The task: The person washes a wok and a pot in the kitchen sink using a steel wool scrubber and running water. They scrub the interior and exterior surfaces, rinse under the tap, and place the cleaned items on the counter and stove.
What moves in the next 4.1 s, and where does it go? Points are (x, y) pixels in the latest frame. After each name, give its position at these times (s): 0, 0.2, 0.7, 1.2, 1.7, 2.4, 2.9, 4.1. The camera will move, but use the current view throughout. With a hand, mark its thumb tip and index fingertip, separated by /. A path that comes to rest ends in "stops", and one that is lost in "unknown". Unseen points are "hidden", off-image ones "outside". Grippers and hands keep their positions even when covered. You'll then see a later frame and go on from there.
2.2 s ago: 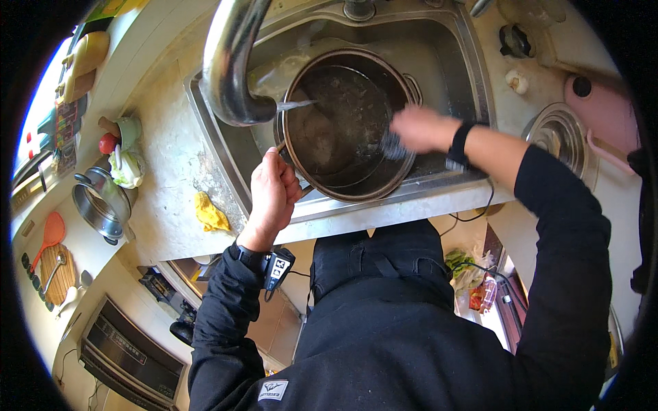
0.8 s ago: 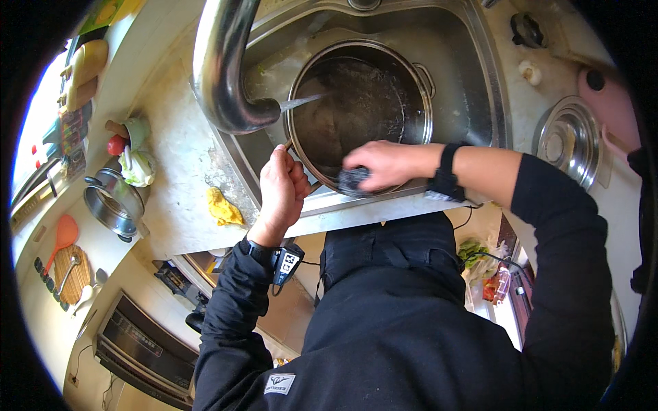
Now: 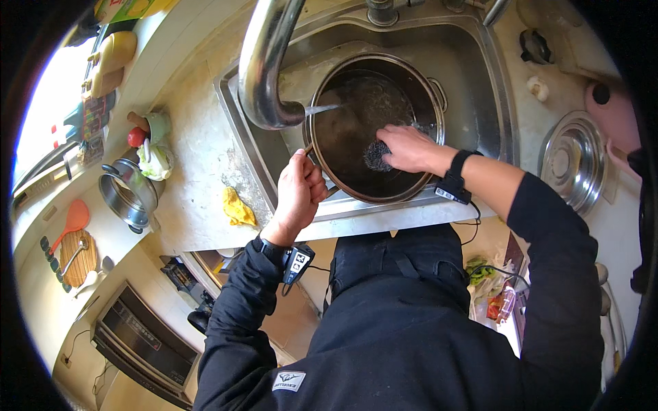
stainless steel two-handled pot: (375, 128) (375, 127) (382, 126) hidden hidden (368, 127) (353, 123) (287, 195)
steel wool scrubber: (377, 156) (370, 181) (326, 124) (392, 63) (372, 109) (405, 172) (421, 83) (374, 163)
right hand: (390, 153)/(385, 141) (374, 190)/(369, 168) (320, 128)/(330, 118) (385, 56)/(385, 65) (378, 119)/(376, 103) (421, 163)/(417, 159) (419, 86)/(429, 76) (368, 155)/(367, 160)

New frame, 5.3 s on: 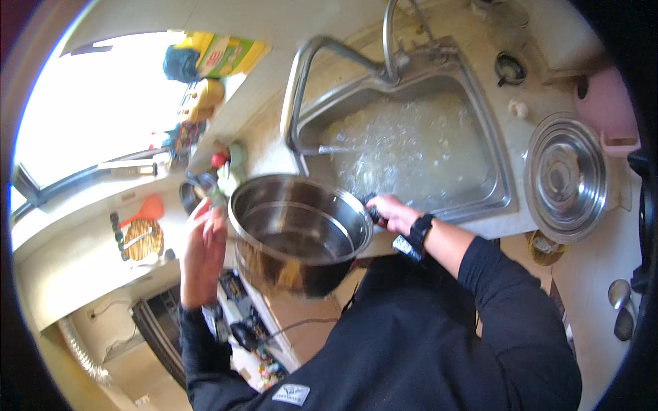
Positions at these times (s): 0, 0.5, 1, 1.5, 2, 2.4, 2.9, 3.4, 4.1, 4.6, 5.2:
stainless steel two-handled pot: (299, 231) (283, 223) (263, 234) (266, 237) (287, 215) (312, 201) (332, 169) (343, 170) (337, 178) (339, 174) (334, 178)
steel wool scrubber: (372, 209) (419, 165) (427, 66) (429, 66) (376, 159) (330, 171) (372, 143) (369, 132) hidden hidden (412, 121)
left hand: (201, 214)/(205, 198) (207, 254)/(211, 254) (209, 274)/(210, 268) (212, 266)/(212, 272) (228, 222)/(227, 232) (253, 196)/(254, 201) (271, 168)/(279, 162) (277, 166)/(286, 158) (277, 175)/(285, 165) (276, 178)/(285, 167) (259, 184)/(267, 174)
right hand: (367, 201)/(367, 204) (418, 164)/(421, 151) (422, 66)/(422, 37) (422, 66)/(422, 40) (378, 169)/(371, 152) (346, 177)/(347, 174) (393, 160)/(395, 157) (396, 146)/(395, 144) (396, 185)/(392, 181) (384, 206)/(380, 199) (407, 126)/(409, 119)

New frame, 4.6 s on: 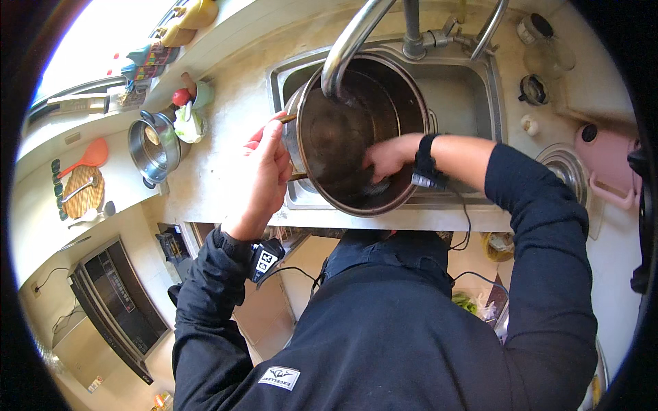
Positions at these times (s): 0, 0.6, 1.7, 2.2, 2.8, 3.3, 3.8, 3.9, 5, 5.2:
stainless steel two-handled pot: (358, 135) (345, 137) (273, 187) (277, 189) (208, 226) (207, 244) (207, 278) (210, 284) (244, 355) (247, 359)
steel wool scrubber: hidden (427, 100) (341, 180) (361, 161) (375, 132) (442, 44) (437, 117) (420, 135) (259, 167) (259, 167)
pull-out dish rack drawer: (290, 247) (290, 247) (290, 247) (290, 247) (290, 247) (290, 247) (290, 247) (290, 247) (290, 247) (218, 296)
chrome faucet handle: (438, 38) (438, 38) (438, 38) (438, 38) (438, 38) (439, 45) (422, 31) stops
left hand: (277, 123)/(288, 112) (250, 127)/(261, 116) (207, 81)/(212, 59) (169, 178)/(172, 151) (144, 258)/(132, 240) (150, 291)/(136, 275) (169, 314)/(152, 299) (174, 320)/(155, 306) (237, 392)/(226, 388) (239, 387)/(231, 384)
right hand: (373, 178)/(366, 169) (422, 103)/(423, 97) (333, 179)/(332, 184) (359, 159)/(354, 157) (383, 139)/(379, 106) (444, 49)/(462, 21) (435, 118)/(427, 94) (419, 134)/(413, 112) (267, 211)/(257, 205) (288, 259)/(279, 252)

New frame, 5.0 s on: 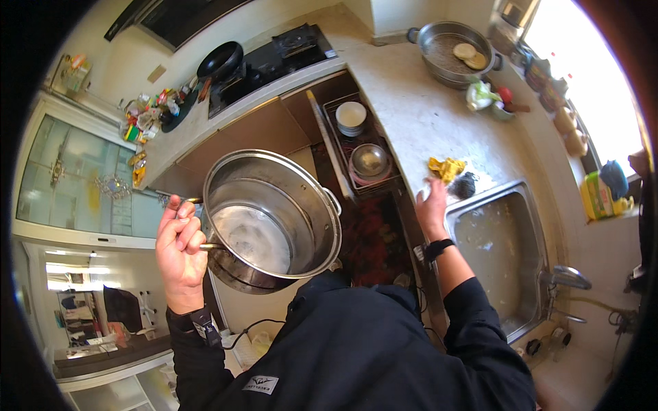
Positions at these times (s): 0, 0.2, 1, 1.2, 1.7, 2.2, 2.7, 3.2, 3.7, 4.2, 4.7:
stainless steel two-handled pot: (271, 219) (237, 208) (223, 174) (227, 171) (234, 159) (233, 153) (235, 159) (246, 160) (269, 156) (300, 152) (327, 162)
pull-out dish rack drawer: (331, 146) (326, 144) (336, 130) (346, 126) (375, 137) stops
brown cabinet door: (300, 115) (300, 115) (300, 115) (300, 115) (300, 115) (300, 115) (318, 99) (352, 114) (366, 117) stops
left hand: (184, 221)/(178, 196) (174, 206)/(170, 187) (183, 173)/(181, 177) (189, 172)/(184, 177) (197, 168)/(194, 171) (198, 163)/(195, 164) (198, 168)/(199, 168) (207, 163)/(208, 163) (229, 150)/(227, 150) (265, 138)/(266, 140) (287, 117)/(286, 104)
right hand: (422, 193)/(427, 181) (352, 209)/(354, 196) (351, 185)/(361, 185) (366, 179)/(367, 180) (397, 169)/(402, 168) (340, 125)/(339, 123) (295, 101)/(294, 102) (348, 133)/(354, 134) (346, 141)/(353, 141) (318, 175)/(316, 177) (345, 179)/(343, 180)

